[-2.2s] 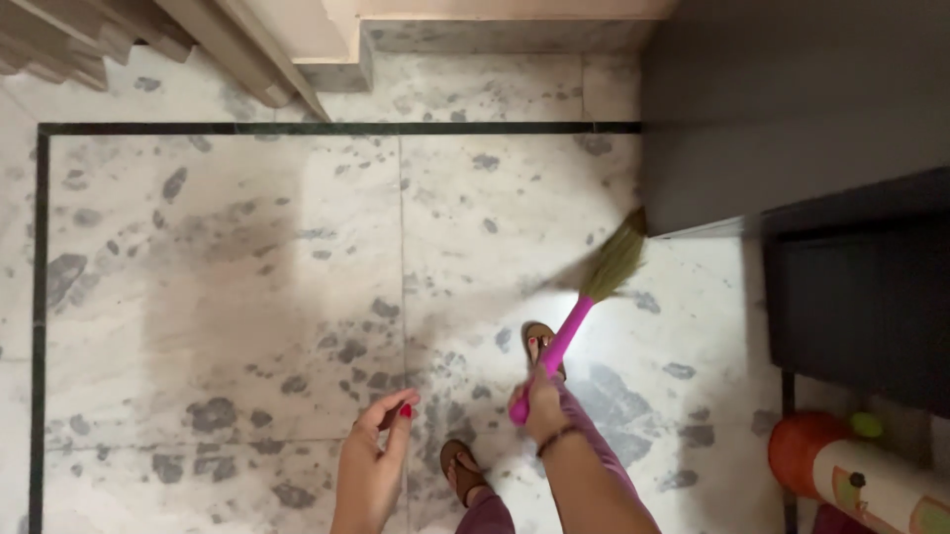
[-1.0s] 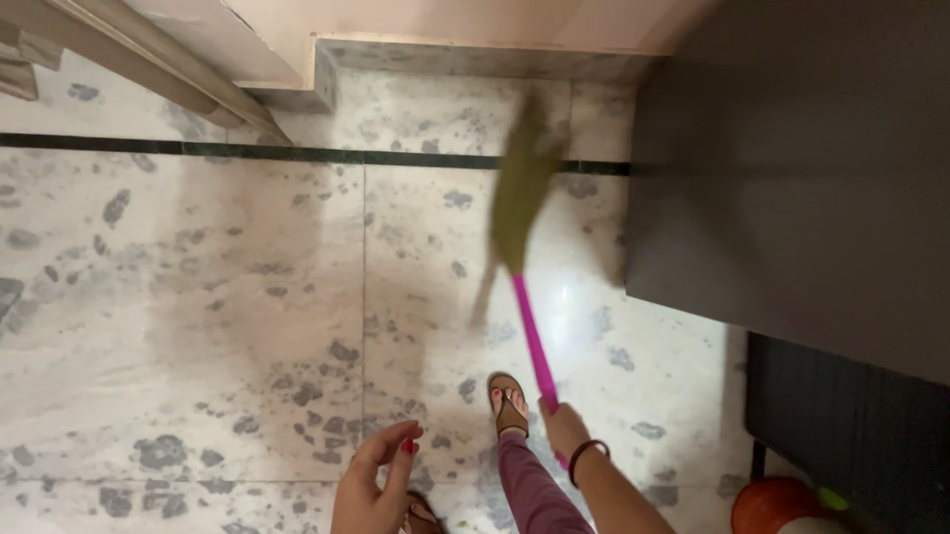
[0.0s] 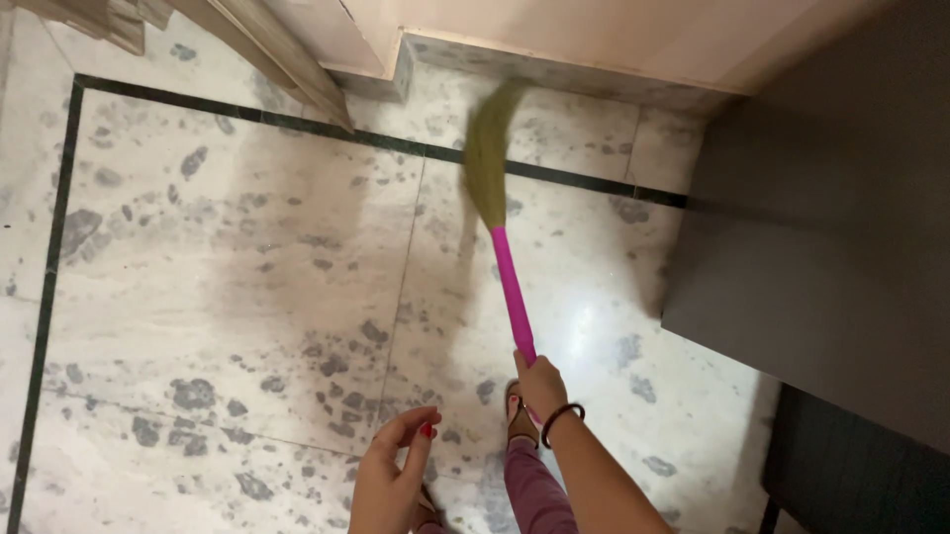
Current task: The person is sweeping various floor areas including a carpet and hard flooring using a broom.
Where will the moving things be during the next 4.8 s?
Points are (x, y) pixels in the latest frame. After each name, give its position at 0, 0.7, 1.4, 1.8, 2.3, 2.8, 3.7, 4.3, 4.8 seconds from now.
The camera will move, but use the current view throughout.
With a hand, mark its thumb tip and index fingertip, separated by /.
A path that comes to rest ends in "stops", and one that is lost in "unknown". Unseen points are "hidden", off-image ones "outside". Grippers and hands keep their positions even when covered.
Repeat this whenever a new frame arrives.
grass broom with pink handle: (497, 233) (525, 205) (441, 259) (428, 131) (350, 200) (340, 226) (597, 279) (322, 359) (407, 275)
left hand: (424, 431)/(431, 413) (414, 438)/(420, 416) (370, 469)/(378, 444) (331, 494)/(338, 470) (309, 501)/(319, 478) (298, 513)/(307, 491) outside outside outside
right hand: (521, 351)/(532, 373) (636, 306)/(662, 306) (552, 337)/(578, 337) (510, 222)/(540, 225) (463, 244)/(488, 236) (422, 290)/(448, 289) (604, 365)/(611, 406) (402, 421)/(429, 426) (484, 405)/(511, 411)

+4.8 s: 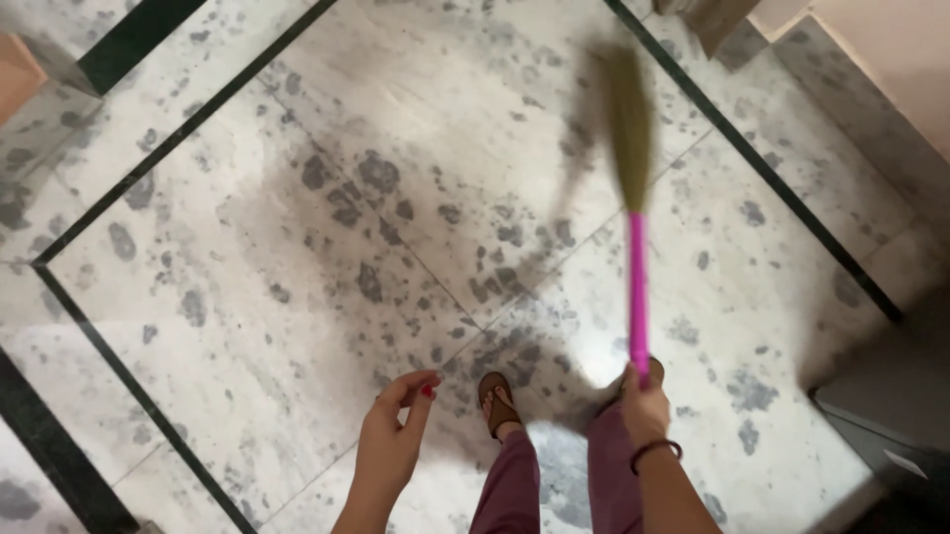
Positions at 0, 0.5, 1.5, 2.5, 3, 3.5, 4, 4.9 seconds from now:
grass broom with pink handle: (637, 218) (617, 343) (810, 348) (553, 135) (691, 37) (584, 44) (560, 65) (591, 22)
left hand: (429, 389)/(434, 375) (430, 388)/(437, 375) (478, 315)/(487, 302) (568, 189)/(565, 186) (568, 115)/(564, 111) (550, 106)/(547, 105) (551, 91)/(550, 85) (522, 90)/(521, 87)
right hand: (630, 364)/(635, 384) (593, 451)/(599, 447) (739, 393)/(713, 418) (598, 229)/(607, 252) (685, 126)/(681, 153) (619, 127)/(631, 155) (648, 165)/(657, 188) (567, 82)/(560, 100)

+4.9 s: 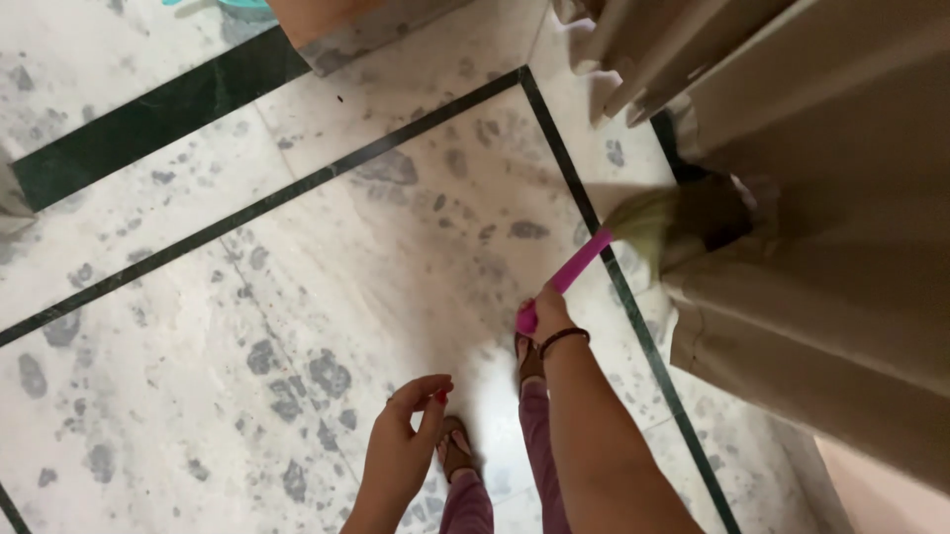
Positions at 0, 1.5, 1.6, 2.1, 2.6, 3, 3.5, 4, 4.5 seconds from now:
grass broom with pink handle: (603, 237) (301, 228) (299, 183) (249, 232) (171, 254) (263, 274) (520, 294) (518, 299) (247, 339)
left hand: (439, 399)/(446, 380) (333, 445)/(343, 421) (321, 457)/(329, 434) (285, 483)/(292, 461) outside/(263, 510) outside/(212, 522) outside outside outside
right hand: (550, 280)/(535, 294) (433, 300)/(457, 296) (415, 275)/(440, 274) (349, 268)/(367, 265) (371, 320)/(397, 302) (446, 361)/(468, 360) (581, 415)/(574, 435) (546, 379)/(554, 405) (362, 407)/(389, 411)

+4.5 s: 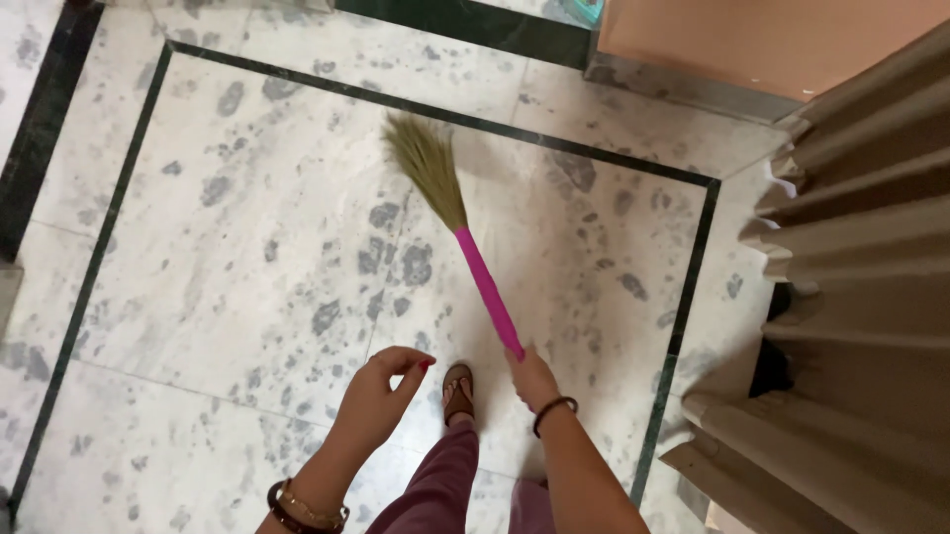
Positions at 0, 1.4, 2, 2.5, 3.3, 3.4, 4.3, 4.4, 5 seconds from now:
grass broom with pink handle: (463, 234) (526, 244) (674, 369) (717, 242) (573, 233) (611, 225) (587, 189) (585, 189) (554, 328)
left hand: (422, 368)/(430, 363) (373, 323)/(383, 314) (470, 289)/(475, 283) (598, 288)/(596, 284) (574, 295)/(572, 285) (568, 305)/(567, 293) (505, 441)/(501, 422) (528, 444)/(524, 426) (653, 478)/(642, 465)
right hand: (509, 346)/(516, 364) (560, 363)/(559, 386) (669, 410)/(661, 416) (704, 298)/(702, 313) (632, 312)/(643, 335) (652, 313)/(661, 341) (704, 257)/(724, 265) (706, 254)/(727, 257) (676, 301)/(667, 288)

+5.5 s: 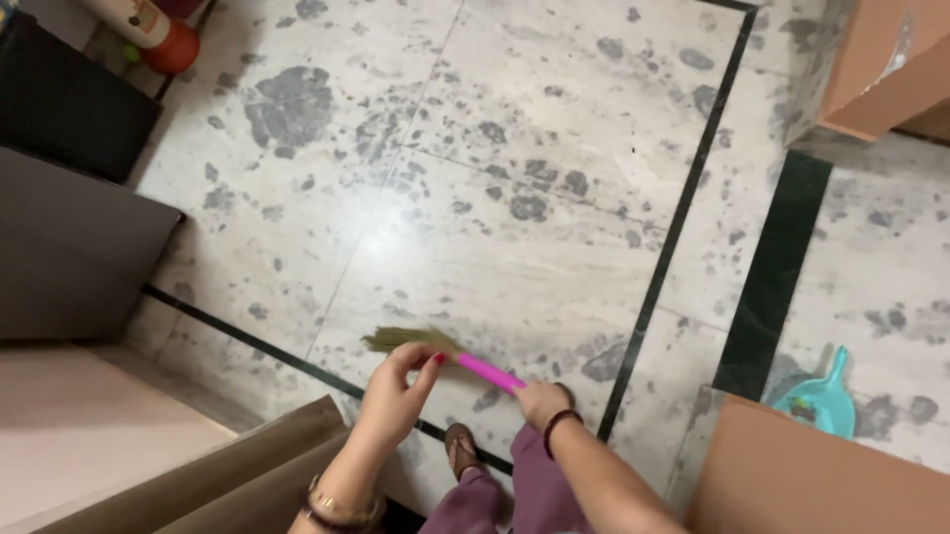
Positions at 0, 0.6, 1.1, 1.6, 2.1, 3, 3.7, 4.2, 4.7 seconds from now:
grass broom with pink handle: (460, 357) (680, 373) (784, 382) (696, 328) (520, 301) (760, 275) (559, 294) (686, 234) (439, 181)
left hand: (438, 361)/(440, 355) (477, 421)/(481, 421) (514, 431)/(520, 427) (536, 410)/(541, 410) (505, 350)/(511, 347) (497, 270)/(501, 272) (554, 269)/(569, 227) (455, 206)/(462, 192) (404, 155)/(408, 148)
right hand: (532, 398)/(522, 391) (678, 465)/(685, 453) (737, 516)/(747, 513) (663, 467)/(662, 475) (580, 382)/(571, 357) (698, 337)/(719, 330) (564, 385)/(574, 377) (628, 316)/(655, 311) (491, 238)/(488, 226)

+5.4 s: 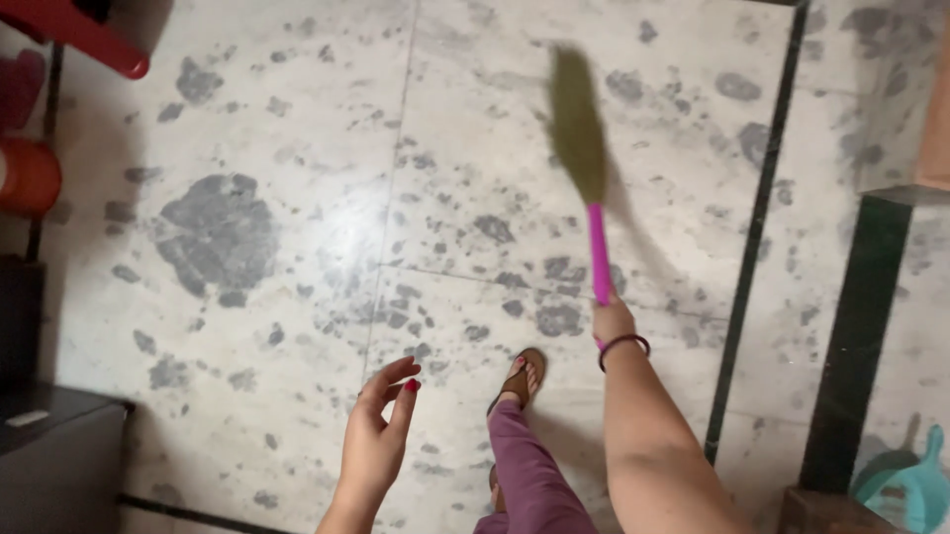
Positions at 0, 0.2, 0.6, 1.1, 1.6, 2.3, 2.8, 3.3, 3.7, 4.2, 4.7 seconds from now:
grass broom with pink handle: (595, 208) (667, 276) (691, 296) (444, 276) (673, 238) (481, 149) (641, 111) (485, 97) (642, 72) (563, 43) (686, 156)
left hand: (412, 387)/(410, 363) (413, 369)/(415, 345) (428, 344)/(435, 317) (434, 302)/(440, 277) (408, 245)/(418, 221) (419, 202)/(424, 185) (410, 195)/(414, 177) (426, 167)/(431, 151) (406, 176)/(412, 161) (394, 154)/(401, 138) (400, 217)/(406, 196)
right hand: (599, 301)/(601, 285) (638, 359)/(640, 350) (609, 403)/(620, 394) (523, 363)/(514, 331) (635, 328)/(649, 320) (515, 244)/(524, 219) (586, 214)/(609, 205) (511, 229)/(525, 211) (593, 192)/(613, 179) (567, 153)/(580, 136) (616, 251)/(631, 247)

